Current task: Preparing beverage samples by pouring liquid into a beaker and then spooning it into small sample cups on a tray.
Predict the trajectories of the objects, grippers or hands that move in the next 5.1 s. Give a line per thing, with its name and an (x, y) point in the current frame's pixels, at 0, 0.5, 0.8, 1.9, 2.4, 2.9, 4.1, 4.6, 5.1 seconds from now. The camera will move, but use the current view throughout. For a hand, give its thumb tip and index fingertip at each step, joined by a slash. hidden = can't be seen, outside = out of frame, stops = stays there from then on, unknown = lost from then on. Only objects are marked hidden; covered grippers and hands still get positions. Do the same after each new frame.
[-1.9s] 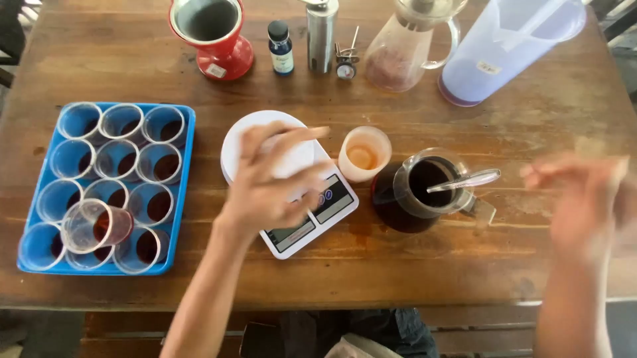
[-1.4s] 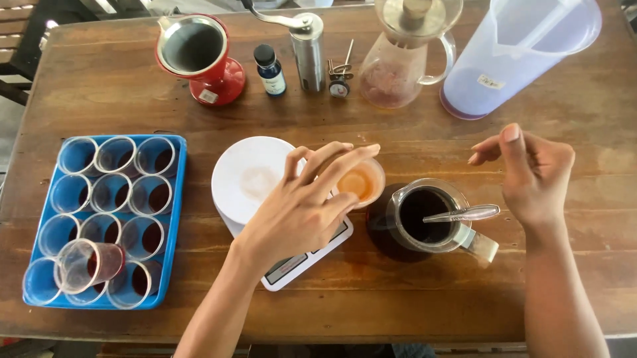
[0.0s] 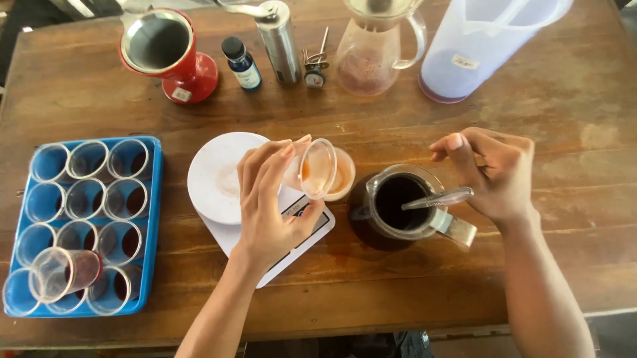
small clear plastic cup: (312, 168) (333, 196) (329, 200) (394, 196) (340, 177) (283, 161) (281, 165) (286, 167) (310, 190)
translucent plastic measuring jug: (486, 42) (486, 42) (486, 42) (486, 42) (486, 42) (486, 42) (486, 42) (507, 52) (503, 127)
left hand: (315, 183)/(294, 154) (339, 210)/(317, 182) (339, 208)/(317, 185) (377, 193)/(439, 209) (336, 208)/(334, 145) (301, 182)/(226, 122) (300, 189)/(226, 125) (309, 193)/(236, 128) (323, 216)/(263, 150)
right hand: (452, 135)/(436, 154) (438, 137)/(431, 161) (430, 139)/(423, 164) (419, 152)/(429, 161) (506, 179)/(424, 148) (432, 168)/(400, 163) outside (588, 23)/outside (574, 120)/(608, 54)

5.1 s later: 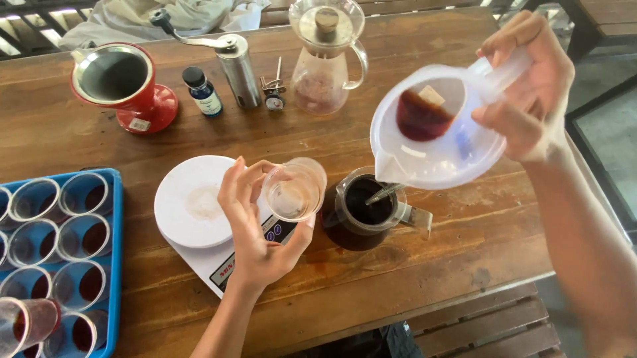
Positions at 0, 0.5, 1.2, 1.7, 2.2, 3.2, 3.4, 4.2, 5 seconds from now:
translucent plastic measuring jug: (440, 125) (432, 131) (423, 121) (421, 119) (420, 115) (421, 111) (424, 117) (437, 50) (400, 69)
right hand: (488, 115)/(500, 65) (475, 129)/(488, 90) (458, 133)/(472, 103) (451, 133)/(469, 104) (451, 131)/(465, 103) (452, 123)/(467, 96) (461, 113)/(473, 78) (491, 20)/(495, 25) (382, 230)/(373, 162)

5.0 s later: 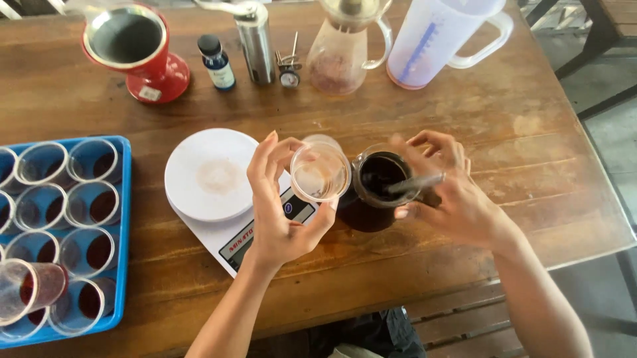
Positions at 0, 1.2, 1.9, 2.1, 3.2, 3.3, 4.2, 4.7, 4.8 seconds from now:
small clear plastic cup: (318, 172) (345, 225) stops
metal spoon: (412, 184) (422, 146) (433, 138) (426, 138) (395, 186) (398, 190) (418, 151) (413, 155) (407, 161)
left hand: (327, 198)/(274, 138) (328, 254)/(363, 178) (375, 258)/(368, 166) (373, 255)/(360, 159) (369, 250)/(356, 155) (368, 250)/(353, 155) (363, 250)/(359, 154) (366, 252)/(359, 155) (368, 251)/(358, 156)
right hand: (397, 215)/(392, 145) (521, 133)/(467, 151) (506, 99)/(458, 140) (504, 94)/(460, 137) (515, 185)/(445, 190) (514, 193)/(439, 193) (490, 109)/(444, 149) (506, 111)/(463, 143) (503, 120)/(453, 149)

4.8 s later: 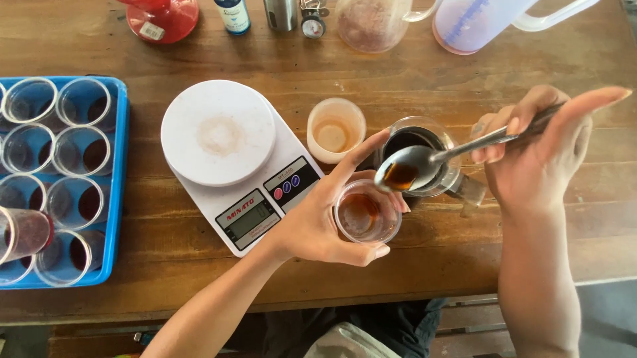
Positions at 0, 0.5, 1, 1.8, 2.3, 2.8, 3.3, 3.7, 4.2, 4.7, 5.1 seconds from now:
metal spoon: (460, 150) (432, 179) (465, 146) (462, 134) (481, 134) (457, 174) (436, 183) (449, 181) (466, 136) (474, 128) (478, 127)
right hand: (602, 106)/(512, 137) (547, 155)/(467, 175) (614, 107)/(519, 141) (571, 78)/(496, 124) (627, 86)/(535, 127) (602, 165)/(493, 166) (493, 206)/(465, 186) (525, 175)/(466, 178) (546, 83)/(491, 128) (566, 77)/(499, 122) (586, 85)/(510, 123)

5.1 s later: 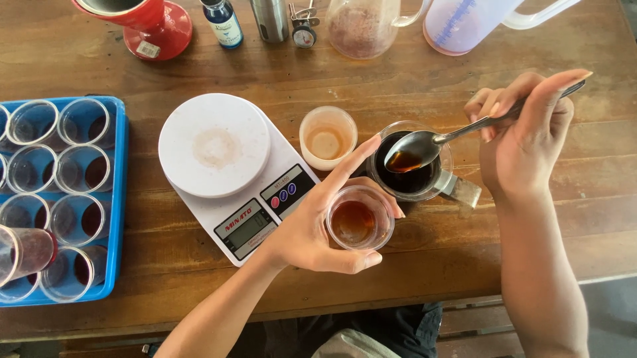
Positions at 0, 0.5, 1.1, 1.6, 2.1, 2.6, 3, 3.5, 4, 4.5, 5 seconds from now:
metal spoon: (468, 128) (459, 151) (440, 180) (467, 153) (451, 138) (451, 138) (460, 131) (467, 138) (444, 189) (458, 182) (447, 144)
right hand: (571, 83)/(500, 123) (581, 97)/(508, 135) (511, 179)/(457, 171) (602, 120)/(534, 137) (497, 76)/(460, 130) (495, 77)/(458, 134) (544, 73)/(489, 119) (567, 78)/(506, 127) (506, 202)/(464, 190) (573, 173)/(480, 178) (492, 91)/(458, 137)

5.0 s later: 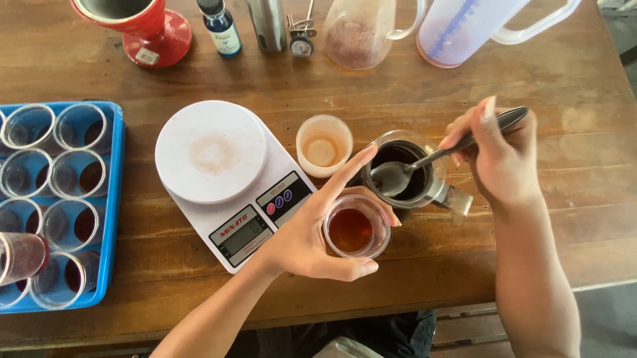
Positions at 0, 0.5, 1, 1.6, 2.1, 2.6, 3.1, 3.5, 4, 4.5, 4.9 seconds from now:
metal spoon: (441, 153) (445, 147) (449, 143) (450, 142) (459, 165) (437, 200) (429, 213) (470, 148) (444, 157) (454, 154) (465, 142)
right hand: (483, 103)/(451, 146) (500, 94)/(457, 141) (512, 88)/(467, 135) (517, 87)/(464, 134) (552, 106)/(489, 153) (494, 209)/(466, 202) (469, 238)/(449, 224) (516, 109)/(505, 144) (463, 122)/(447, 157) (490, 117)/(465, 154) (522, 94)/(504, 131)

